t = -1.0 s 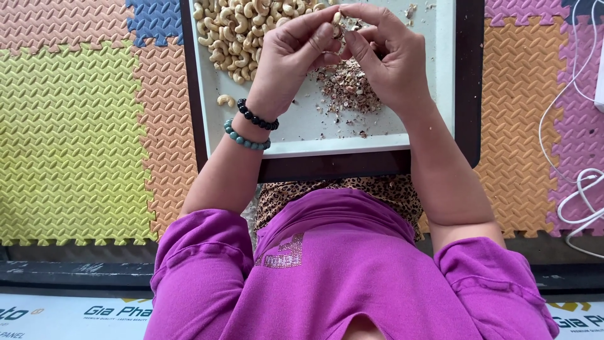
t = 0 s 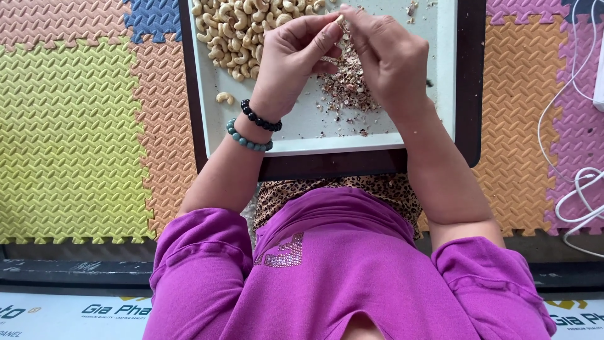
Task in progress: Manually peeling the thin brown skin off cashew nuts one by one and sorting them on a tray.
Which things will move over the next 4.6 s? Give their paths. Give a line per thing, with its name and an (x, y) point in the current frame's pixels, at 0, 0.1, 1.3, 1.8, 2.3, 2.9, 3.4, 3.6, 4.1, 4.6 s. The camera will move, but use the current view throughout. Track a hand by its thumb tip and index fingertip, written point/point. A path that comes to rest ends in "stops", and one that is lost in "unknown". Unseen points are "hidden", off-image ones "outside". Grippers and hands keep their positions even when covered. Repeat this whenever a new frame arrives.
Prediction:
pale cashew nut: (340, 20) (340, 15) (341, 18) (339, 19) (341, 25) (336, 30) (316, 14) (286, 19) hidden hidden
thin black peeling knife: (370, 35) (369, 34) (375, 48) (374, 44) (381, 47) (376, 52) (408, 29) (420, 19) (405, 26) (393, 50)
left hand: (333, 33)/(340, 20) (327, 29)/(339, 12) (329, 33)/(339, 23) (340, 40)/(335, 14) (343, 43)/(340, 19) (339, 44)/(336, 22) (322, 24)/(315, 9) (293, 27)/(293, 7) (340, 41)/(332, 17) (283, 23)/outside
right hand: (349, 29)/(346, 8) (349, 34)/(352, 1) (341, 36)/(348, 9) (345, 40)/(350, 8) (350, 31)/(348, 13) (346, 39)/(343, 23) (380, 16)/(375, 13) (396, 12)/(400, 16) (393, 24)/(393, 20) (401, 1)/(404, 5)

